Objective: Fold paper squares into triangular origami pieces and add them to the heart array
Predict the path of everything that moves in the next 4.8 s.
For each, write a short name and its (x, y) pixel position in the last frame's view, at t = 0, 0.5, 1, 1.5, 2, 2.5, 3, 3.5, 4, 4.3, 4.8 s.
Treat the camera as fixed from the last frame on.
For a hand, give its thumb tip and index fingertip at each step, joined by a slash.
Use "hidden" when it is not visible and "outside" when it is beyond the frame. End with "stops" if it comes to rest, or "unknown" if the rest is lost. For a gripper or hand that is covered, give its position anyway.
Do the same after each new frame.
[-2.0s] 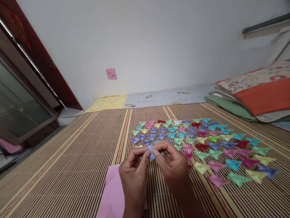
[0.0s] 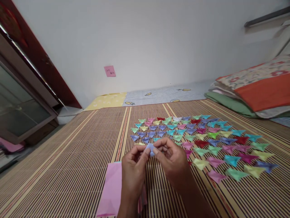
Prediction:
light blue origami paper: (151, 149) (152, 156) (153, 154) (151, 150) (147, 153) (149, 153) (150, 153) (149, 149) stops
left hand: (151, 148)/(150, 149) (153, 151)/(151, 154) (156, 153)/(153, 153) (150, 147)/(149, 154) (150, 152)/(147, 152) (152, 152)/(151, 154) (151, 150)/(152, 155) (147, 148)/(147, 149) (145, 149)/(145, 148) (146, 151)/(145, 149) (147, 151)/(146, 154)
right hand: (153, 147)/(154, 147) (153, 151)/(156, 161) (153, 148)/(156, 155) (151, 152)/(155, 160) (150, 153)/(149, 154) (155, 149)/(152, 155) (154, 148)/(154, 155) (152, 149)/(149, 150) (154, 151)/(150, 150) (152, 151)/(151, 151) (152, 152)/(152, 157)

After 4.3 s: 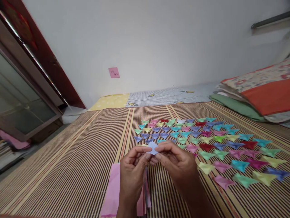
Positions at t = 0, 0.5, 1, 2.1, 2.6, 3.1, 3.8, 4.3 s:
light blue origami paper: (153, 148) (154, 149) (154, 149) (153, 152) (152, 152) (151, 151) (151, 154) outside
left hand: (152, 152)/(151, 150) (153, 152)/(152, 155) (154, 154)/(152, 158) (154, 152)/(151, 157) (152, 151)/(150, 157) (152, 153)/(150, 163) (148, 149)/(151, 150) outside
right hand: (158, 153)/(156, 153) (158, 153)/(159, 159) (159, 153)/(160, 158) (156, 155)/(160, 158) (155, 153)/(155, 164) (156, 152)/(156, 163) (155, 155)/(156, 167) outside

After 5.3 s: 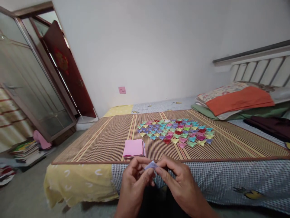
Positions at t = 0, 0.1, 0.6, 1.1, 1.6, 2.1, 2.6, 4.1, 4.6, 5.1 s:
light blue origami paper: (151, 165) (153, 168) (159, 170) (159, 175) (162, 183) (163, 182) (161, 176) (165, 181) (157, 171) (158, 173)
left hand: (155, 166)/(151, 165) (154, 167)/(153, 172) (160, 169)/(158, 178) (159, 172)/(157, 176) (166, 178)/(160, 186) (164, 174)/(164, 186) (159, 172)/(159, 175) (168, 178)/(167, 172) (161, 167)/(161, 168) (153, 166)/(154, 163)
right hand: (155, 166)/(156, 180) (156, 168)/(158, 181) (162, 170)/(163, 184) (162, 174)/(162, 188) (163, 174)/(163, 181) (166, 171)/(168, 182) (172, 168)/(173, 177) (166, 170)/(166, 176) (164, 172)/(165, 176) (166, 172)/(166, 180)

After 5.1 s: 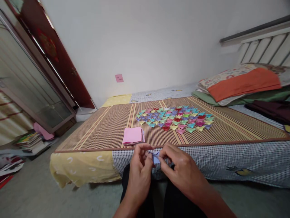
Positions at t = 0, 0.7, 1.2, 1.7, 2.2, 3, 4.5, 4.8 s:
light blue origami paper: (155, 157) (154, 160) (158, 160) (159, 160) (159, 164) (158, 156) (161, 158) (157, 156)
left hand: (151, 151)/(152, 149) (147, 152)/(150, 155) (154, 158)/(157, 158) (155, 158)/(160, 162) (156, 159)/(161, 164) (151, 156)/(157, 160) (157, 158)/(163, 162) (152, 156)/(159, 158)
right hand: (164, 156)/(163, 164) (165, 159)/(163, 168) (165, 157)/(165, 166) (164, 156)/(164, 164) (162, 159)/(157, 163) (168, 156)/(166, 161) (165, 154)/(163, 161) (165, 158)/(161, 165)

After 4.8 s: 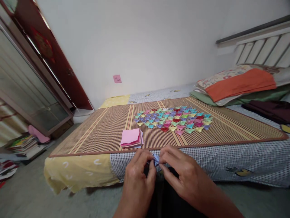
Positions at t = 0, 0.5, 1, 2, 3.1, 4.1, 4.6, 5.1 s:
light blue origami paper: (156, 160) (159, 160) (158, 162) (158, 165) (155, 166) (153, 164) (153, 163) (158, 162)
left hand: (151, 160)/(158, 162) (153, 161)/(162, 163) (154, 163)/(159, 167) (154, 161)/(160, 163) (155, 160)/(157, 154) (146, 147)/(158, 151) (149, 147)/(158, 149) (153, 149)/(159, 150)
right hand: (164, 162)/(160, 169) (166, 160)/(165, 169) (164, 162)/(165, 171) (161, 161)/(163, 167) (160, 163)/(161, 170) (156, 159)/(156, 166) (155, 156)/(153, 164) (156, 157)/(154, 161)

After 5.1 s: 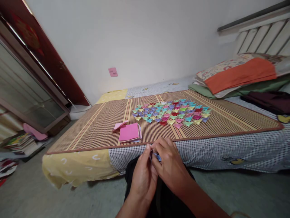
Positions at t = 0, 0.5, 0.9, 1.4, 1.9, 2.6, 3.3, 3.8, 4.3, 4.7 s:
light blue origami paper: (156, 156) (153, 160) (159, 158) (152, 158) (153, 161) (153, 161) (151, 161) (152, 162) (153, 161) (150, 157)
left hand: (151, 144)/(157, 144) (153, 145)/(158, 146) (152, 146)/(157, 145) (150, 144)/(158, 146) (152, 149)/(158, 151) (151, 147)/(159, 151) (150, 145)/(158, 149) (153, 147)/(160, 151) (153, 146)/(160, 149) (146, 145)/(155, 145)
right hand: (154, 152)/(152, 155) (156, 154)/(155, 159) (154, 153)/(152, 157) (156, 151)/(150, 152) (156, 152)/(157, 156) (157, 155)/(152, 163) (156, 159)/(153, 163) (156, 160)/(157, 164) (156, 154)/(155, 158) (159, 160)/(154, 161)

